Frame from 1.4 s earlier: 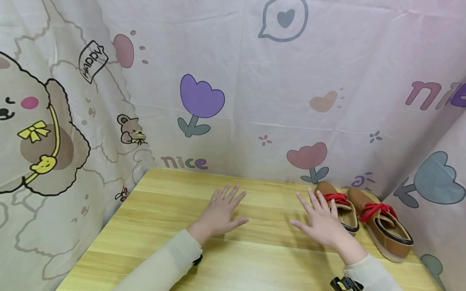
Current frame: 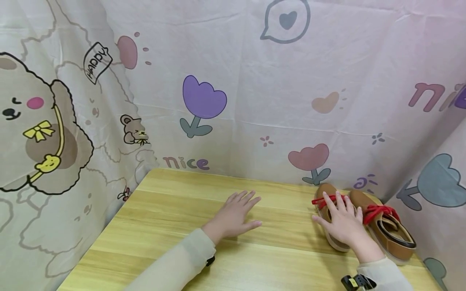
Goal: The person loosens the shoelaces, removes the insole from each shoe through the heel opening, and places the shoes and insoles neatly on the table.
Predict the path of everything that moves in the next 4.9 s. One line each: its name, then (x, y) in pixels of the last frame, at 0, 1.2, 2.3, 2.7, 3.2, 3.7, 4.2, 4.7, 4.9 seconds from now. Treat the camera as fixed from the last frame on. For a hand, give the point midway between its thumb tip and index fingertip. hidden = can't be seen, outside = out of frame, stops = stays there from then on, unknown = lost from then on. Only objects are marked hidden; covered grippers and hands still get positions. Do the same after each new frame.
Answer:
brown shoe with red laces: (335, 216) (335, 216) (334, 217) (334, 217) (332, 219) (327, 222) (322, 226) (317, 230) (316, 229)
left hand: (257, 212) (268, 212) (277, 213) (280, 214) (286, 213) (294, 211) (299, 209) unknown
right hand: (315, 205) (327, 202) (329, 203) (330, 205) (327, 207) (323, 210) (316, 214) (309, 220) (307, 221)

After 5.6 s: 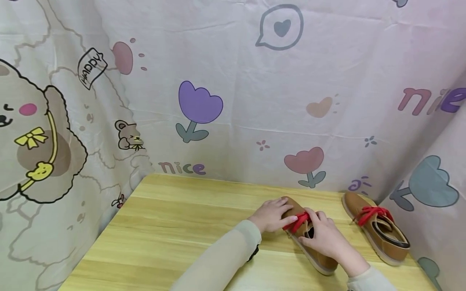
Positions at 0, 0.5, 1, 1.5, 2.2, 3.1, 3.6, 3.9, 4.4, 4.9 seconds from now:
brown shoe with red laces: (309, 234) (307, 235) (299, 234) (291, 233) (277, 231) (265, 232) (266, 233) (268, 233) (267, 232) (264, 232)
left hand: (293, 214) (289, 215) (281, 216) (272, 216) (258, 217) (245, 225) (245, 220) (246, 214) (246, 213) (242, 215)
right hand: (299, 227) (296, 226) (289, 227) (281, 225) (269, 225) (257, 228) (259, 226) (265, 225) (273, 231) (271, 229)

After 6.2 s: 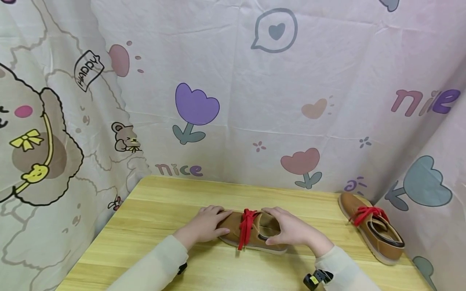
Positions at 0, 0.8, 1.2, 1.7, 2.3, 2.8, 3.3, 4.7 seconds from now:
right hand: (260, 228) (256, 229) (261, 229) (261, 230) (256, 217) (241, 214) stops

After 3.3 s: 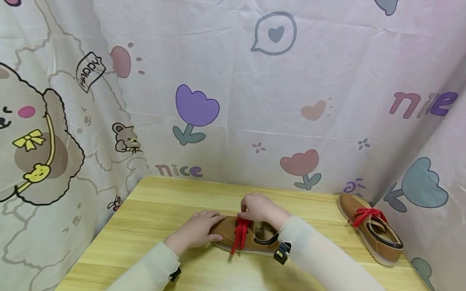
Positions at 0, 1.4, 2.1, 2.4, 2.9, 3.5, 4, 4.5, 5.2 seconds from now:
right hand: (237, 218) (239, 218) (252, 193) (266, 189) (274, 203) (250, 204) (240, 209) (239, 214) (245, 205)

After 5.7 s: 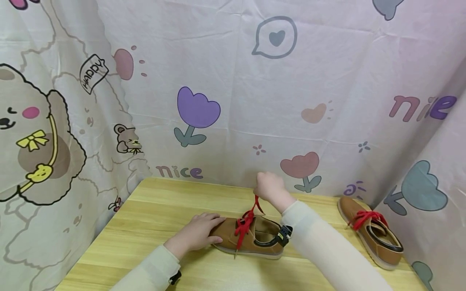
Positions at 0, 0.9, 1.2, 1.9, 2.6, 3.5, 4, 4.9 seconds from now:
right hand: (254, 191) (255, 198) (250, 206) (237, 225) (234, 232) (249, 211) (261, 197) (295, 173)

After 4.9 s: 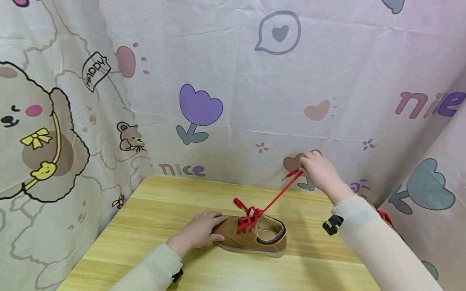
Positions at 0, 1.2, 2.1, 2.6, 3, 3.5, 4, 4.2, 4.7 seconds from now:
right hand: (298, 171) (267, 205) (261, 214) (264, 193) (267, 179) (267, 173) (264, 164) (261, 171) (253, 197)

